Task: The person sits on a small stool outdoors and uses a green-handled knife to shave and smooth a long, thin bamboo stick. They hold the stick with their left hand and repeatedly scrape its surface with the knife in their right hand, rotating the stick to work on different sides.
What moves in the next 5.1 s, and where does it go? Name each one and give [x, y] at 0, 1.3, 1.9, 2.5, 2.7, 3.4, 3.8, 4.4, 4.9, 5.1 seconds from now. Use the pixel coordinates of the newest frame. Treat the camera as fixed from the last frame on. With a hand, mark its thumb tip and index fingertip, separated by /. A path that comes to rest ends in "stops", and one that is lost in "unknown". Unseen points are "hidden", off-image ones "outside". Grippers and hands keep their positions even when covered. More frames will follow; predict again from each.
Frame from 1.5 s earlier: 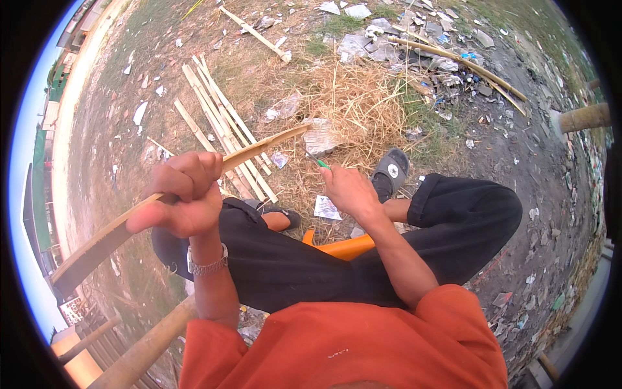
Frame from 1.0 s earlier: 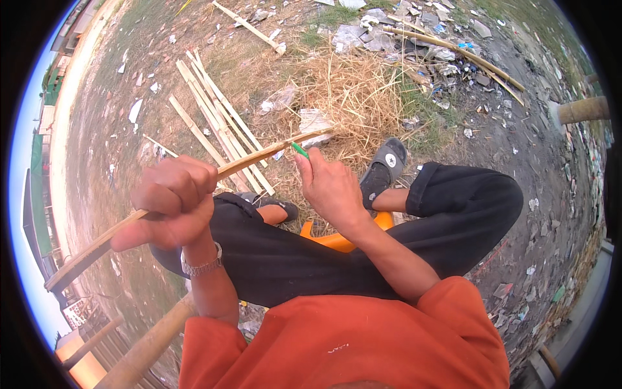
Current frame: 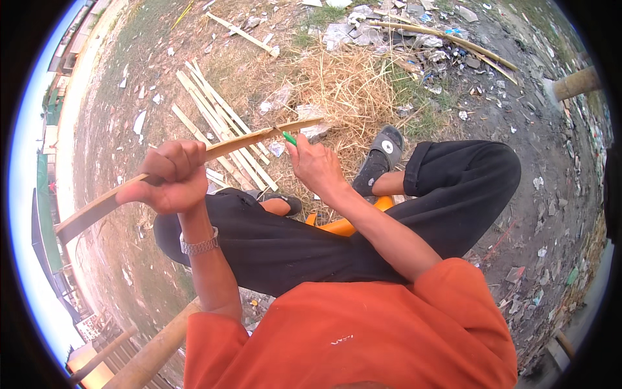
long bamboo strip: [216, 151] [208, 139] [210, 136] [198, 149] [201, 149] [225, 154] [233, 151] [232, 151] [224, 150] [227, 150]
green-handled knife: [290, 139] [340, 103] [324, 129] [345, 141] [332, 141] [297, 145] [308, 141] [310, 142] [302, 140] [304, 138]
left hand: [116, 204]/[166, 179] [106, 183]/[155, 168] [106, 180]/[157, 162] [102, 200]/[146, 182] [107, 203]/[152, 184] [124, 231]/[175, 194] [128, 234]/[178, 191] [125, 223]/[177, 185] [120, 216]/[173, 183] [120, 214]/[174, 181]
right hand: [292, 146]/[304, 150] [337, 109]/[344, 123] [323, 131]/[333, 138] [345, 127]/[344, 140] [335, 130]/[331, 144] [301, 148]/[311, 153] [309, 146]/[317, 151] [309, 148]/[318, 152] [308, 146]/[316, 151] [305, 143]/[315, 148]

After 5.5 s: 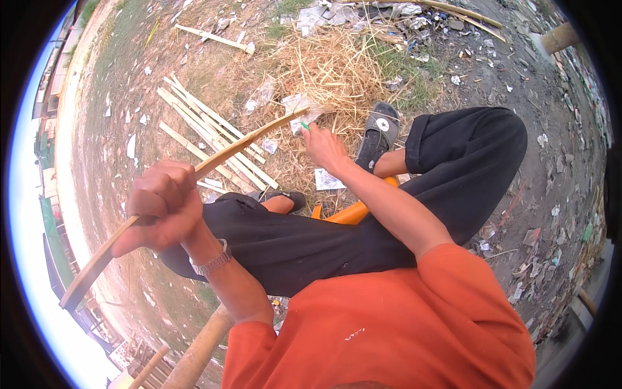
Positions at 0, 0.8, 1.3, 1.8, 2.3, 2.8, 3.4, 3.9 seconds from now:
long bamboo strip: [206, 166] [193, 175] [205, 178] [209, 173] [211, 169] [200, 169] stops
green-handled knife: [305, 126] [309, 114] [287, 135] [296, 132] [306, 122] [304, 121] [312, 120] [322, 118]
left hand: [113, 255]/[159, 210] [112, 261]/[153, 220] [123, 280]/[163, 224] [122, 280]/[165, 222] [119, 277]/[162, 220] [108, 253]/[152, 209] [106, 257]/[150, 210] [108, 263]/[151, 216]
right hand: [306, 129]/[316, 133] [313, 111]/[317, 132] [292, 136]/[304, 160] [301, 132]/[312, 157] [306, 124]/[315, 147] [312, 126]/[320, 142] [310, 122]/[316, 138] [324, 117]/[334, 130]

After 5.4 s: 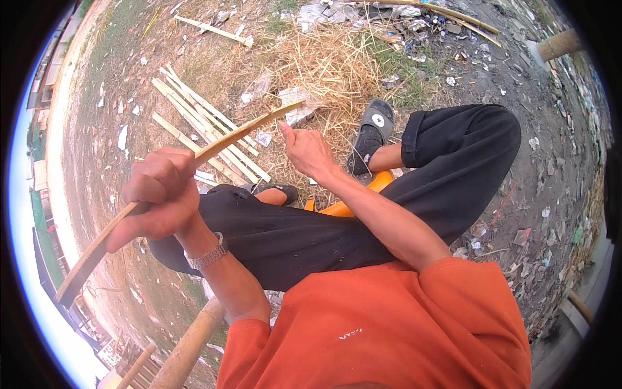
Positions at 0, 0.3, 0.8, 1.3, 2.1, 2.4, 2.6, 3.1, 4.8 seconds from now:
long bamboo strip: [206, 154] [204, 153] [193, 157] [199, 147] [195, 146] [200, 146] [196, 146] [201, 145] [211, 153]
green-handled knife: [280, 123] [286, 117] [276, 118] [290, 113] [292, 116] [327, 128] [304, 117] [301, 113] [292, 120]
left hand: [106, 254]/[153, 197] [105, 251]/[153, 197] [101, 241]/[145, 197] [102, 231]/[150, 183] [92, 234]/[140, 189] [96, 238]/[143, 188] [93, 238]/[139, 191] [94, 246]/[141, 194] [109, 251]/[157, 193]
right hand: [284, 125]/[295, 148] [288, 118]/[300, 143] [280, 122]/[291, 137] [295, 115]/[301, 138] [295, 119]/[303, 137] [329, 127]/[333, 143] [307, 120]/[310, 141] [302, 115]/[307, 133] [296, 121]/[309, 145]

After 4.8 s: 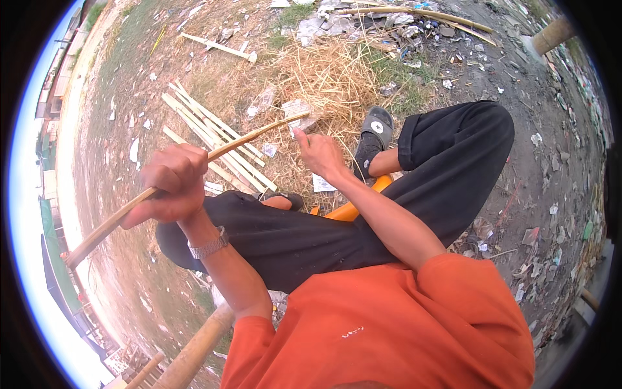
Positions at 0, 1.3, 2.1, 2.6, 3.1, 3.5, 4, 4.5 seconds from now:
green-handled knife: [294, 129] [314, 124] [290, 129] [315, 135] [297, 126] [311, 124] [315, 121] [298, 116]
left hand: [121, 233]/[168, 188] [112, 240]/[153, 195] [125, 246]/[170, 196] [122, 234]/[167, 191] [114, 229]/[161, 187] [116, 238]/[162, 190] [117, 240]/[160, 193] [112, 227]/[156, 191]
right hand: [297, 130]/[311, 153] [316, 125]/[324, 139] [294, 129]/[310, 154] [317, 134]/[328, 152] [297, 130]/[308, 150] [312, 125]/[324, 142] [315, 121]/[327, 133] [302, 117]/[314, 141]

